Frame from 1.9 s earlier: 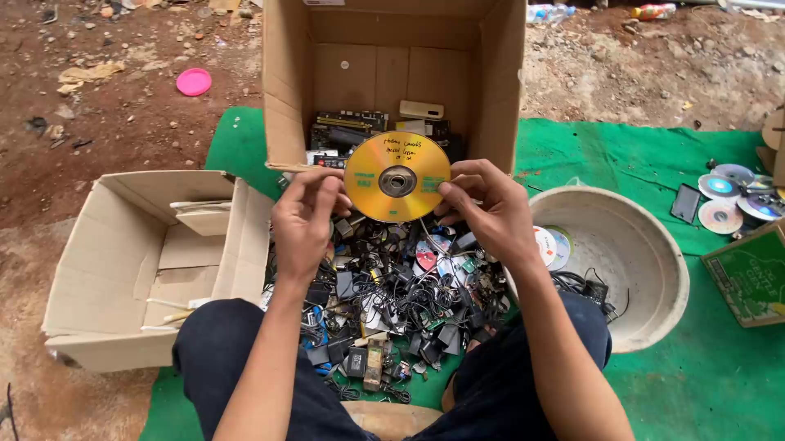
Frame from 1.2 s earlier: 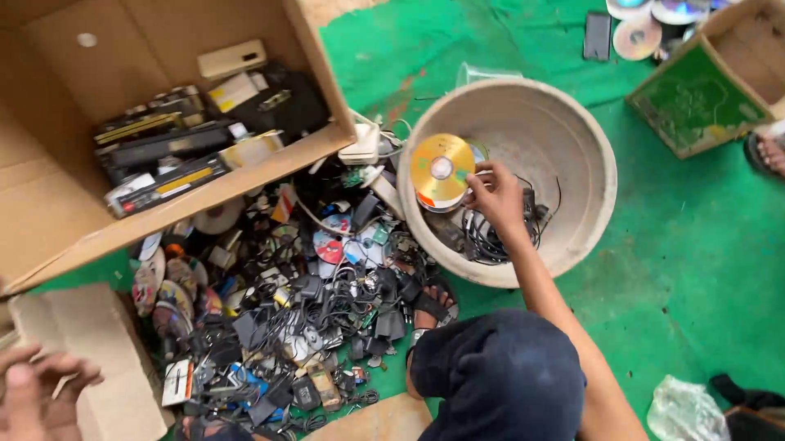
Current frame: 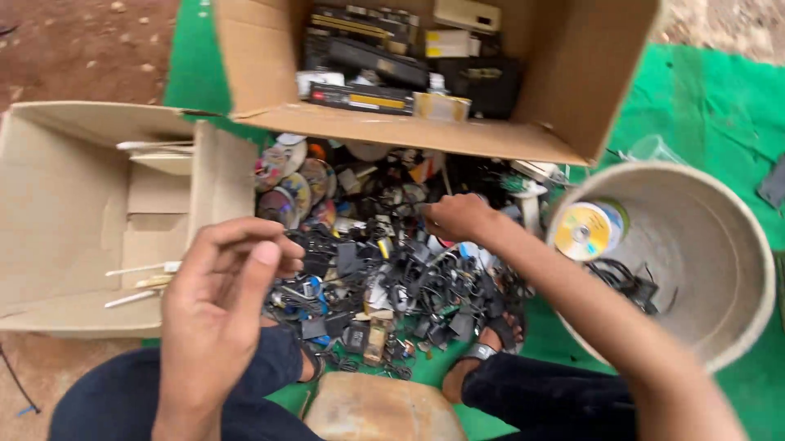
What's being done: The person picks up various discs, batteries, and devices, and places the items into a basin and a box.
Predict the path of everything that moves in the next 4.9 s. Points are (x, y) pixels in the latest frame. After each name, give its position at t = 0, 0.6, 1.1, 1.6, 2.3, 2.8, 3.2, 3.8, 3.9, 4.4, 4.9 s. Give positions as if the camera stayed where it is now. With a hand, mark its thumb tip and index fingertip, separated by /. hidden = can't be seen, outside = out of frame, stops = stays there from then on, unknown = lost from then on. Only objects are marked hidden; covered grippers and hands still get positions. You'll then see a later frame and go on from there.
pink and white disc: (367, 152) (370, 169) (372, 183) (369, 205) (421, 212) (417, 206) (429, 215) (434, 250) (429, 234) (615, 202) (600, 236)
left hand: (271, 248)/(276, 233) (276, 374)/(297, 334) (214, 316)/(228, 287) (271, 254)/(267, 226) (349, 211)/(352, 191) (357, 218)/(356, 185) (355, 235)/(355, 197) (358, 270)/(347, 263) (352, 260)/(340, 235) (306, 257)/(294, 217) (284, 222)/(292, 223)
right hand: (427, 222)/(438, 218) (381, 168)/(375, 145) (390, 203)/(374, 189) (397, 194)/(396, 196) (480, 221)/(476, 202) (461, 241)/(463, 216) (492, 240)/(509, 200) (508, 257)/(522, 249) (500, 253)/(506, 237) (697, 248)/(711, 226) (622, 254)/(624, 255)

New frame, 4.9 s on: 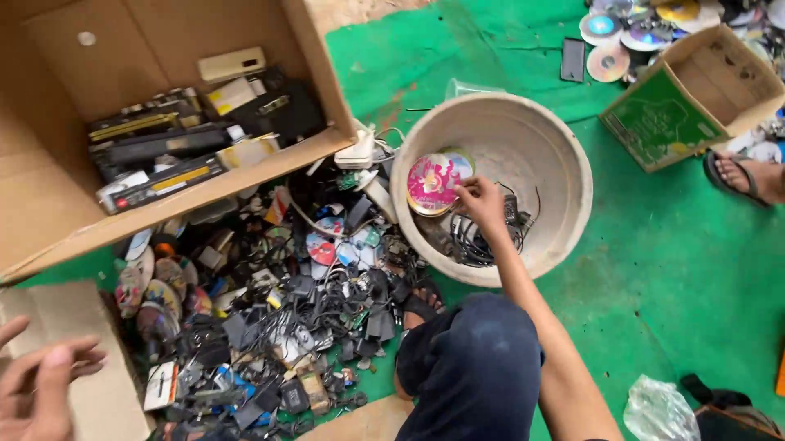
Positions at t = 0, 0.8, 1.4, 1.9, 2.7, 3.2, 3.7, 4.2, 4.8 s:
pink and white disc: (433, 183) (429, 185) (422, 196) stops
white disc with purple, orange and blue stripes: hidden hidden hidden hidden (180, 252) (57, 255) (38, 268) (10, 293) (182, 219)
left hand: (58, 347)/(82, 341) (82, 330)/(103, 327) (32, 383)/outside outside outside outside/(1, 302) outside outside outside
right hand: (454, 188)/(459, 187) (441, 180)/(453, 179) (303, 278)/(300, 269) (204, 273)/(212, 263) (203, 230)/(200, 231) (102, 262)/(105, 236) (102, 266)/(107, 240) (110, 279)/(104, 273) (240, 207)/(243, 176)

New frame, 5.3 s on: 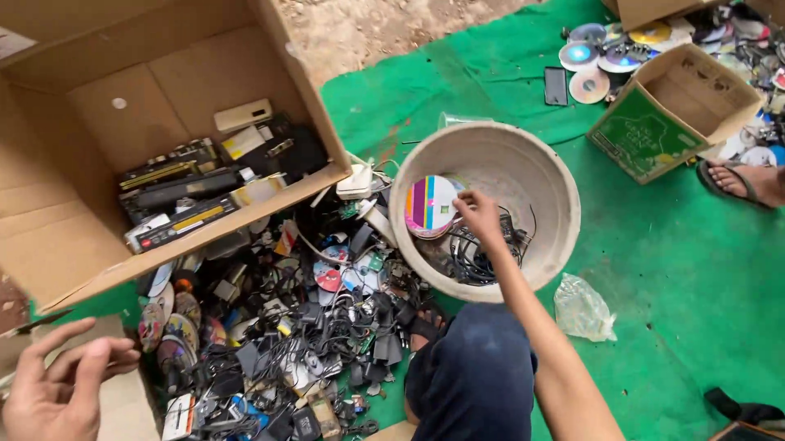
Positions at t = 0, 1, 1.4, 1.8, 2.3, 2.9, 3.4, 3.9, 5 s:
multicolored collage-print disc: (185, 311) (185, 311) (185, 311) (196, 305) (115, 306) (94, 282) (71, 343) (77, 338) (419, 187)
left hand: (100, 338)/(90, 324) (113, 343)/(91, 320) (63, 392)/(37, 363) (24, 404)/(1, 375) (41, 347)/(19, 329) (61, 322)/(42, 296) (6, 364)/outside (5, 379)/outside (124, 352)/(104, 328)
right hand: (454, 201)/(455, 197) (326, 300)/(330, 291) (214, 311)/(226, 310) (221, 295)/(225, 294) (201, 255)/(201, 252) (188, 244)/(192, 225) (176, 272)/(167, 269) (176, 276)/(171, 270) (441, 185)/(447, 183)

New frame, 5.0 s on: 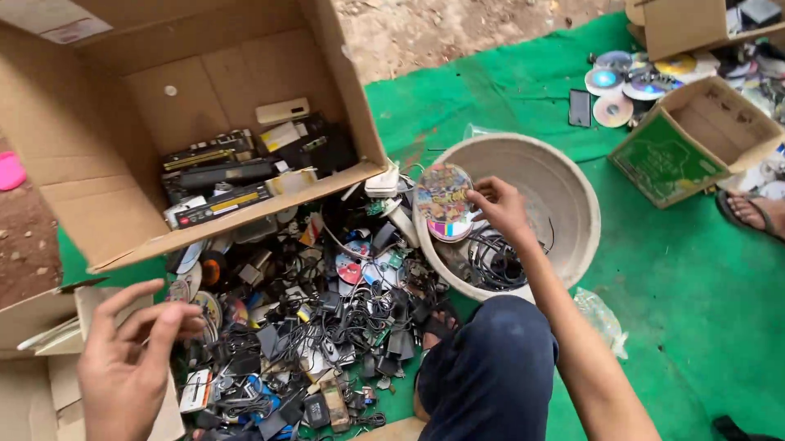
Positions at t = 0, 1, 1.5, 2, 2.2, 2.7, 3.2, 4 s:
multicolored collage-print disc: (444, 192) (449, 217) stops
white and blue Gigabyte disc: hidden hidden hidden (372, 273) (307, 271) (223, 251) (195, 249) (172, 260)
left hand: (175, 311)/(158, 288) (207, 289)/(193, 269) (171, 328)/(155, 302) (154, 348)/(137, 318) (141, 335)/(129, 307) (184, 277)/(192, 268) (155, 278)/(141, 260) (105, 300)/(92, 283)
right hand: (466, 192)/(471, 191) (419, 250)/(419, 242) (368, 271)/(361, 274) (361, 264)/(354, 268) (317, 247)/(311, 252) (262, 222)/(258, 215) (252, 241)/(255, 218) (246, 245)/(247, 240)

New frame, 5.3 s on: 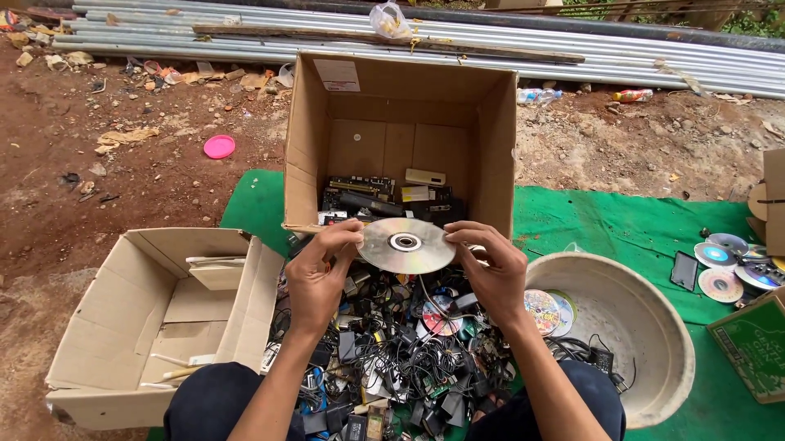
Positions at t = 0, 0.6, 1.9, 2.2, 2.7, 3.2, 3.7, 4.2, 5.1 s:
white and blue Gigabyte disc: (406, 244) (463, 226) (544, 306) (537, 310) stops
Angry Birds 2 disc: (442, 315) (442, 315) (442, 315) (442, 315) (436, 323) (402, 292) (379, 230) (391, 219) (395, 239)
left hand: (358, 240)/(362, 232) (351, 242)/(352, 222) (399, 279)/(395, 261) (384, 280)/(383, 258) (348, 286)/(343, 261) (340, 280)/(333, 256) (362, 240)/(360, 232) (354, 230)/(356, 218) (343, 240)/(351, 239)
right hand: (447, 240)/(448, 238) (503, 234)/(505, 224) (541, 321)/(547, 322) (498, 319)/(499, 313) (421, 339)/(438, 322) (385, 311)/(404, 300) (373, 274)/(377, 229) (430, 224)/(432, 209) (442, 230)/(439, 237)

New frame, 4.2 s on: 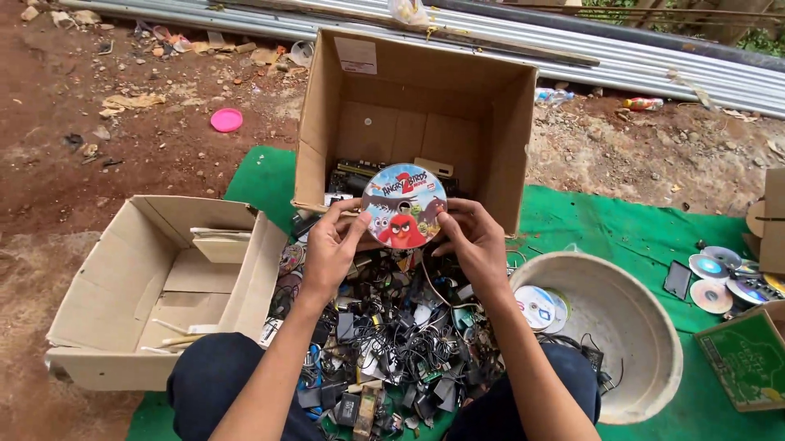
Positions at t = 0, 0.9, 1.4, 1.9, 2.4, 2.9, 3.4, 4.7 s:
Angry Birds 2 disc: (404, 206) (410, 225) (402, 214) (400, 215) (403, 218) (440, 218) (529, 270) (531, 303)
left hand: (366, 214)/(368, 202) (358, 223)/(368, 222) (363, 219)/(358, 208) (365, 215)/(361, 204) (362, 213)/(362, 203) (360, 219)/(364, 211) (359, 240)/(360, 229) (350, 242)/(348, 228)
right hand: (443, 214)/(445, 199) (457, 221)/(454, 227) (443, 222)/(446, 217) (440, 221)/(441, 212) (445, 226)/(443, 216) (481, 227)/(480, 218) (556, 282)/(555, 280) (441, 297)/(445, 297)

